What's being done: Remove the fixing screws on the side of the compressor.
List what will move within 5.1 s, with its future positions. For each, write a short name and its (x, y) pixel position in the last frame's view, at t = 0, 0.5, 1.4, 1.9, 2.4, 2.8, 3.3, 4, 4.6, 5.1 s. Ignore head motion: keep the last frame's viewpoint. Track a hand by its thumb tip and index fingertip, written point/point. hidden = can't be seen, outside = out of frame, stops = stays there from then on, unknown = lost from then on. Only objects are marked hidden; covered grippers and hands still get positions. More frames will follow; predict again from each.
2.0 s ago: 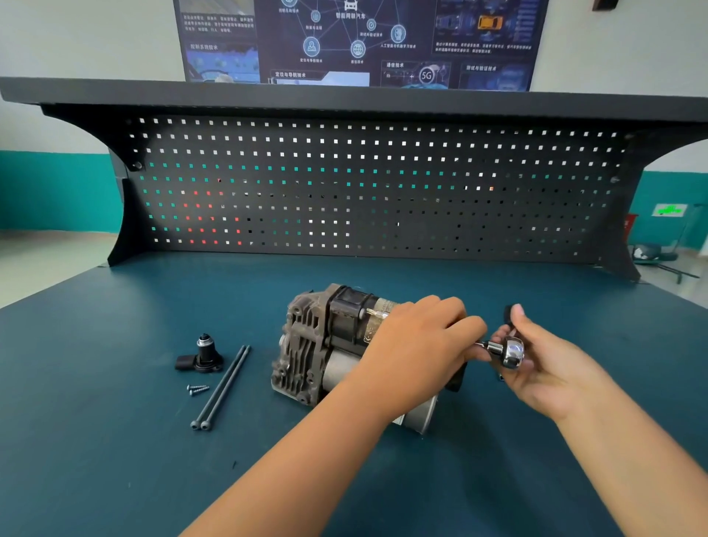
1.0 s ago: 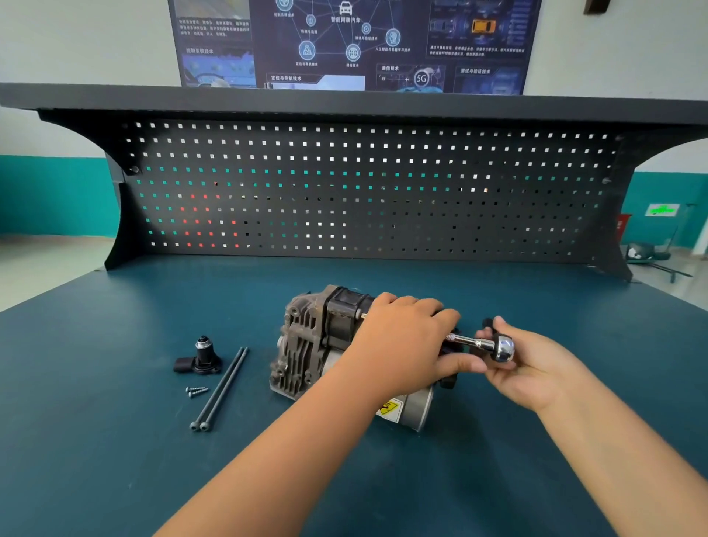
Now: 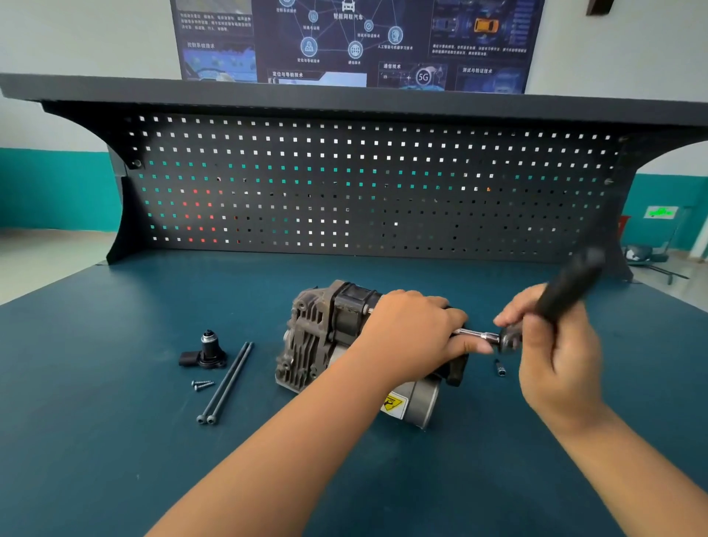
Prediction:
ratchet wrench with black handle and extension: (512, 334) (511, 340) (507, 348) (515, 350) (507, 344) (512, 341) (513, 351) (510, 360) (520, 357) (508, 347)
black cylindrical dryer housing: (360, 309) (358, 311) (357, 312) (357, 312) (362, 313) (371, 317) stops
left hand: (486, 343)/(456, 314) (484, 343)/(463, 311) (485, 340)/(464, 314) (489, 355)/(462, 317) (472, 337)/(452, 319) (478, 330)/(480, 294) (479, 320)/(457, 324) (477, 321)/(453, 331) (479, 324)/(451, 330) (471, 321)/(451, 333)
right hand: (532, 299)/(503, 305) (534, 267)/(514, 280) (513, 303)/(502, 310) (488, 348)/(471, 348) (497, 311)/(490, 327) (502, 310)/(505, 312) (499, 329)/(507, 321) (496, 362)/(483, 344) (496, 358)/(491, 346) (498, 315)/(499, 347)

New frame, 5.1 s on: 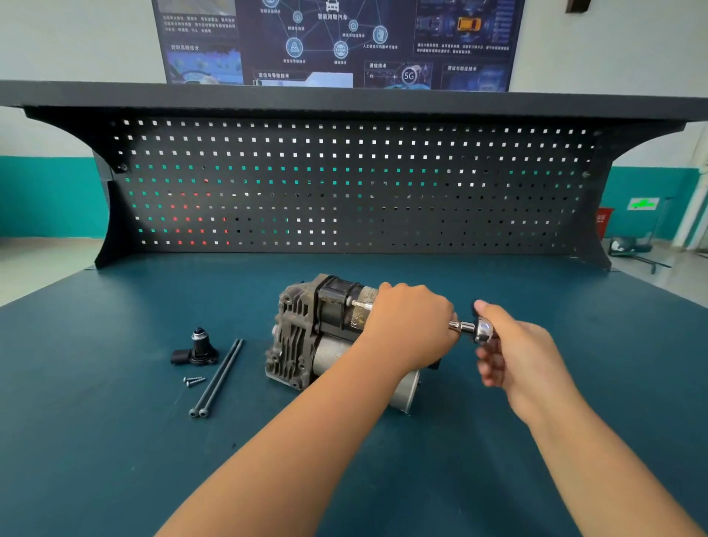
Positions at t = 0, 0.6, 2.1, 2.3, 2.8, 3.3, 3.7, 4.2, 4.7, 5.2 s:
right hand: (473, 301)/(475, 331) (478, 298)/(475, 332) (477, 297)/(474, 329) (469, 323)/(469, 316) (476, 301)/(472, 348) (471, 321)/(468, 310) (470, 333)/(463, 317) (477, 299)/(468, 325) (475, 313)/(471, 310) (470, 349)/(477, 312)

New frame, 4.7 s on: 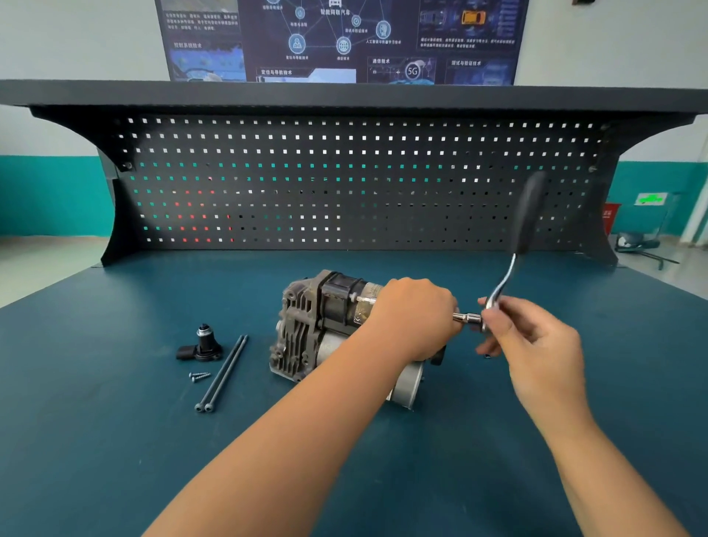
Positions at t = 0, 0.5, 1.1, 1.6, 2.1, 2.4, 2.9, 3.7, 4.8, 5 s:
ratchet wrench with black handle and extension: (488, 314) (489, 333) (492, 324) (491, 315) (489, 320) (492, 329) (494, 313) (490, 312) (487, 342) (491, 342)
left hand: (457, 305)/(436, 310) (457, 308)/(438, 311) (456, 306)/(436, 310) (458, 302)/(439, 311) (458, 303)/(440, 310) (456, 307)/(437, 313) (459, 308)/(441, 309) (453, 306)/(442, 301) (447, 330)/(450, 328) (442, 331)/(455, 327)
right hand: (480, 309)/(476, 305) (474, 344)/(481, 308) (478, 335)/(477, 305) (480, 306)/(474, 310) (478, 286)/(475, 324) (472, 337)/(471, 307) (465, 308)/(473, 314) (495, 287)/(484, 333) (473, 312)/(481, 342) (480, 312)/(486, 343)

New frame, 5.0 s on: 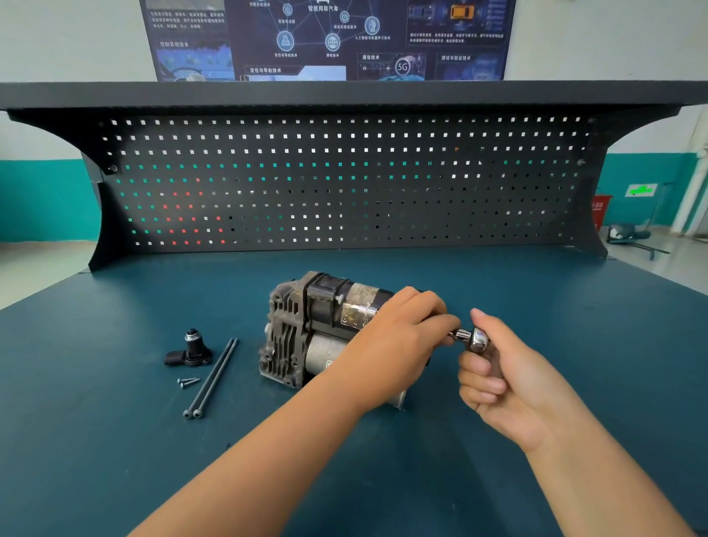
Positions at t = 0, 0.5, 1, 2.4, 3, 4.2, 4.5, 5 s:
compressor body with finned head and silver motor: (321, 351) (321, 351) (321, 349) (320, 350) (311, 346) (312, 348) (305, 344) (303, 343)
left hand: (429, 330)/(442, 326) (418, 334)/(440, 327) (438, 332)/(441, 329) (436, 325)/(437, 320) (444, 317)/(442, 317) (446, 322)/(435, 333) (441, 315)/(440, 321) (439, 315)/(441, 322)
right hand: (467, 310)/(472, 341) (461, 311)/(456, 336) (459, 313)/(450, 341) (464, 296)/(459, 351) (458, 359)/(453, 318) (464, 316)/(460, 331) (467, 344)/(453, 322) (465, 340)/(452, 316)

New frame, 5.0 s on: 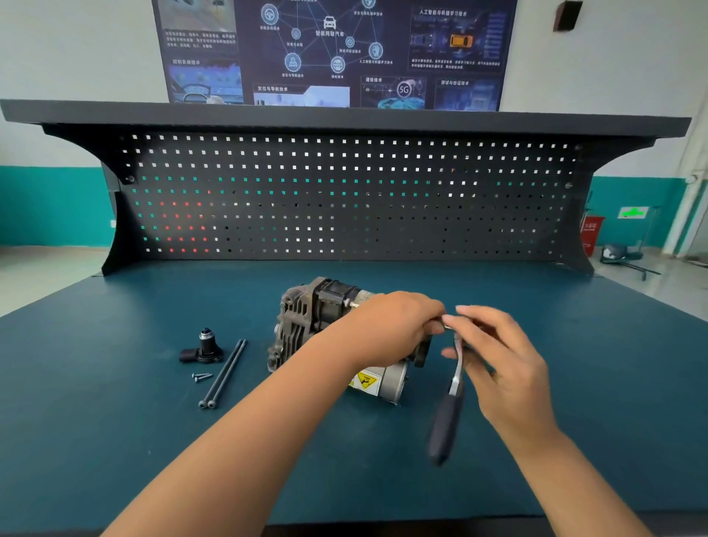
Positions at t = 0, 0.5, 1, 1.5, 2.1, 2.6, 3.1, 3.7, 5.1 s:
ratchet wrench with black handle and extension: (458, 341) (465, 329) (460, 347) (464, 340) (461, 346) (460, 347) (461, 348) (461, 342) (472, 367)
black cylindrical dryer housing: (353, 302) (357, 306) (359, 308) (357, 307) (359, 306) (359, 307) (361, 307) (357, 307) (380, 321)
left hand: (433, 317)/(434, 324) (428, 324)/(429, 335) (424, 330)/(428, 338) (427, 322)/(431, 330) (430, 329)/(427, 334) (427, 328)/(432, 339) (434, 330)/(430, 336) (432, 328)/(425, 335) (344, 326)/(357, 308)
right hand: (454, 338)/(443, 317) (449, 327)/(443, 327) (456, 317)/(455, 351) (463, 308)/(453, 342) (459, 311)/(454, 342) (460, 312)/(454, 347) (463, 315)/(452, 348) (460, 307)/(452, 336) (482, 335)/(464, 352)

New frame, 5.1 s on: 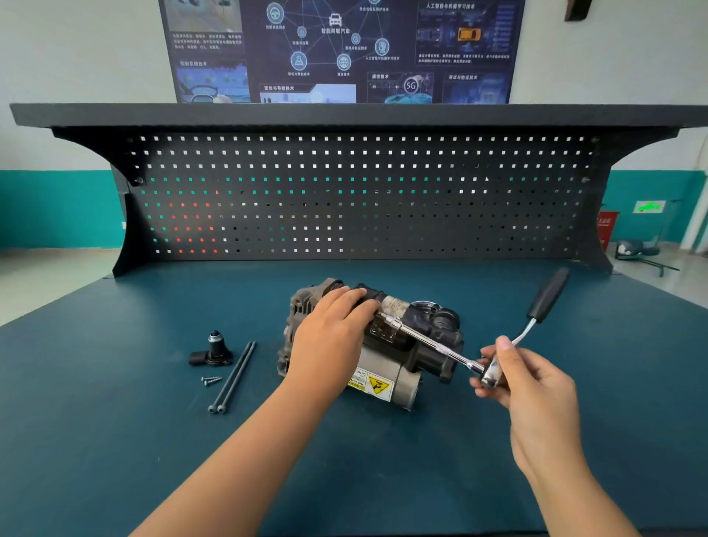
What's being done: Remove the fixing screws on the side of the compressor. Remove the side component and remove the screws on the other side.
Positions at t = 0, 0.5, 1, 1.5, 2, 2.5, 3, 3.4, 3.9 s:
ratchet wrench with black handle and extension: (491, 372) (504, 358) (490, 356) (497, 341) (502, 334) (500, 342) (505, 334) (509, 334) (516, 339)
black cylindrical dryer housing: (393, 323) (395, 324) (398, 325) (407, 326) (400, 328) (396, 328) (401, 325) (408, 328) (414, 331)
medium-length steel screw: hidden hidden hidden hidden hidden (175, 407) (161, 430) stops
metal coil spring: hidden hidden hidden hidden (335, 313) (335, 313) (335, 313) (335, 313) (349, 303)
left hand: (356, 329)/(369, 310) (354, 326)/(368, 311) (356, 327)/(369, 311) (391, 329)/(409, 322) (269, 349)/(275, 341) (179, 382)/(182, 379) (183, 371)/(176, 372) (321, 333)/(326, 296) (345, 309)/(344, 307)
right hand: (502, 338)/(482, 356) (508, 326)/(486, 325) (473, 324)/(451, 330) (440, 325)/(436, 318) (447, 318)/(446, 324) (445, 320)/(439, 326) (447, 318)/(449, 333) (453, 321)/(453, 332) (456, 321)/(453, 333)

